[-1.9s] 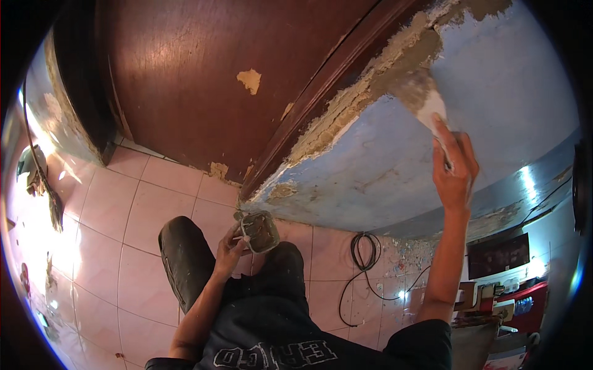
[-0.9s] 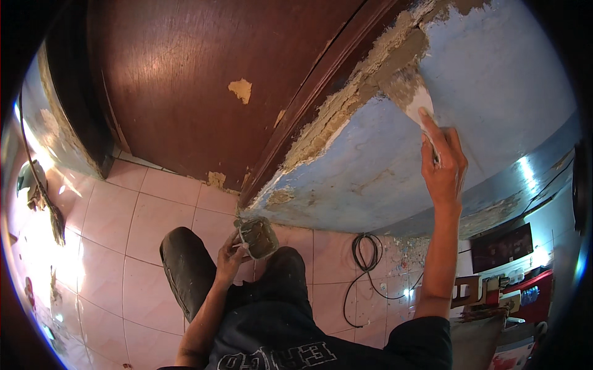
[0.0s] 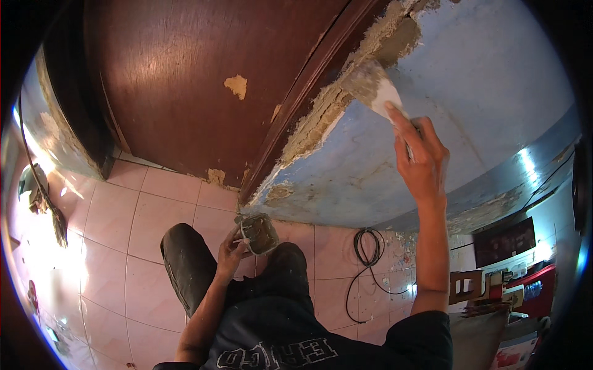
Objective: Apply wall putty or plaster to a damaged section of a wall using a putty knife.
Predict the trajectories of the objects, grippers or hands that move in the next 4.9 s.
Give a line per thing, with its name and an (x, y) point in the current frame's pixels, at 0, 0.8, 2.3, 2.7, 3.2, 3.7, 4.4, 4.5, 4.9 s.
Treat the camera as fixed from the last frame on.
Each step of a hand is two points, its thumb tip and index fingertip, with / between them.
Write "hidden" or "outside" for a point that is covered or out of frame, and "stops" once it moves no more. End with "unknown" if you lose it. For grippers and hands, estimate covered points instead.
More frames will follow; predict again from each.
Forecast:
metal putty knife: (385, 99) (419, 109) (381, 118) (374, 107) (402, 152) (366, 122) (356, 131) (359, 127) (362, 113)
right hand: (404, 134)/(390, 107) (433, 142)/(425, 115) (390, 143)/(385, 123) (387, 132)/(377, 115) (404, 174)/(405, 154) (374, 139)/(376, 147) (380, 158)/(364, 137) (381, 153)/(362, 133) (385, 143)/(358, 121)

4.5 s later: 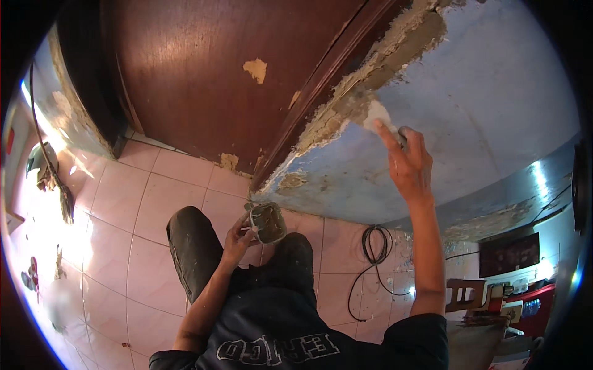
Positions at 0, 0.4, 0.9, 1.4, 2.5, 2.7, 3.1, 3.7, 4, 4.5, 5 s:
metal putty knife: (376, 117) (380, 103) (424, 154) (403, 98) (424, 137) (418, 100) (378, 115) (436, 73) (417, 78) (360, 136) (429, 82)
right hand: (397, 146)/(379, 123) (401, 136)/(376, 111) (427, 181)/(418, 156) (413, 132)/(404, 105) (420, 159)/(425, 137) (403, 130)/(419, 104) (359, 138)/(377, 115) (419, 98)/(437, 78) (399, 101)/(419, 77) (347, 159)/(365, 136) (436, 109)/(434, 81)

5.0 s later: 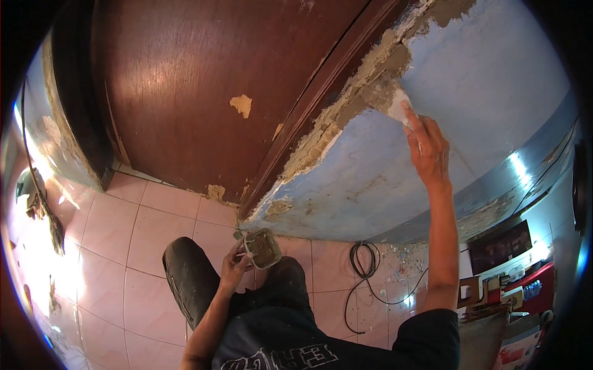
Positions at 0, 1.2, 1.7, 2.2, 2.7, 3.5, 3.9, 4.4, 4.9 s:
metal putty knife: (399, 106) (415, 100) (417, 86) (420, 80) (397, 108) (399, 107) (414, 122) (403, 98) (353, 160)
right hand: (408, 129)/(404, 105) (426, 126)/(418, 104) (429, 114)/(421, 91) (434, 106)/(424, 82) (410, 134)/(401, 112) (412, 135)/(402, 113) (420, 148)/(413, 128) (393, 128)/(401, 98) (349, 185)/(356, 157)

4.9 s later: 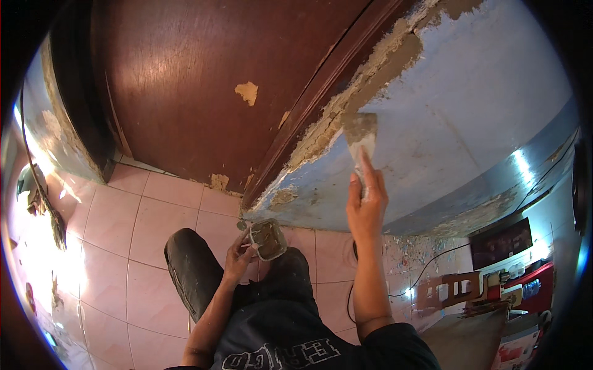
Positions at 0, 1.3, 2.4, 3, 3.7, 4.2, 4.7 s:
metal putty knife: (362, 150) (380, 117) (414, 120) (413, 115) (423, 87) (438, 88) (435, 111)
right hand: (358, 175)/(365, 147) (397, 144)/(384, 120) (419, 146)/(415, 122) (419, 142)/(414, 117) (431, 116)/(426, 91) (440, 115)/(438, 91) (440, 134)/(435, 110)

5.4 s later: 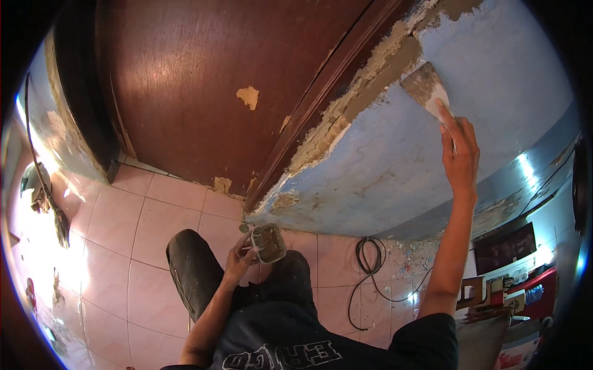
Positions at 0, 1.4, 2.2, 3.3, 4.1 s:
metal putty knife: (436, 102) (353, 215) (289, 243) (291, 237) (282, 253)
small plastic tub of putty: (268, 243) (261, 243) (257, 233) (257, 240) (259, 233)
left hand: (254, 249)/(250, 232) (249, 250)/(244, 235) (248, 246)/(235, 222) (248, 237)/(244, 222) (247, 232)/(243, 215)
right hand: (443, 128)/(437, 102) (352, 232)/(359, 213) (297, 252)/(293, 240) (305, 245)/(299, 233) (294, 263)/(290, 258)

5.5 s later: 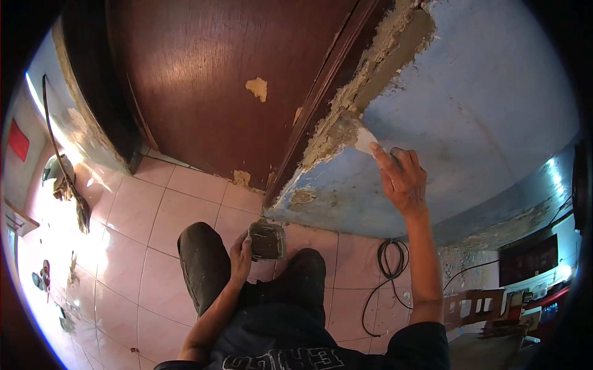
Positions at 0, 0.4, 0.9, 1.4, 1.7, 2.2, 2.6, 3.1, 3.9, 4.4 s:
metal putty knife: (365, 140) (372, 139) (376, 146) (380, 145) (386, 153) (400, 153) (363, 141) (389, 176) (378, 172) (339, 161)
right hand: (385, 164)/(372, 145) (390, 162)/(379, 144) (388, 175)/(383, 154) (393, 173)/(386, 150) (395, 179)/(391, 155) (406, 180)/(402, 157) (382, 164)/(369, 146) (396, 195)/(392, 175) (383, 186)/(385, 188) (359, 182)/(345, 165)

